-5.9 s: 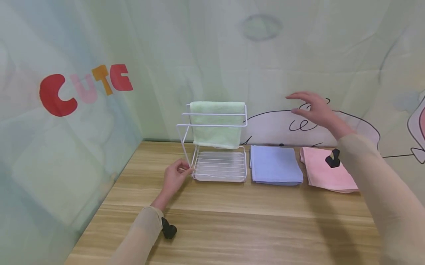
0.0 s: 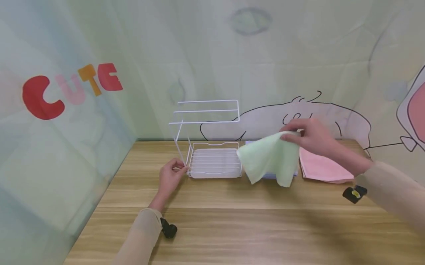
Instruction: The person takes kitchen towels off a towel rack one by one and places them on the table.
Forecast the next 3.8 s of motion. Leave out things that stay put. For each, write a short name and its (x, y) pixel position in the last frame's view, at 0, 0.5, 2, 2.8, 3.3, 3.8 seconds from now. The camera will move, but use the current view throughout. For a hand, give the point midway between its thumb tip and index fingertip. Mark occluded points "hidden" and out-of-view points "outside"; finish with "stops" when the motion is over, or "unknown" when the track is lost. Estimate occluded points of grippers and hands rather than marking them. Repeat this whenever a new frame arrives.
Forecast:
light green towel: hidden (276, 205) (278, 215) (279, 208) stops

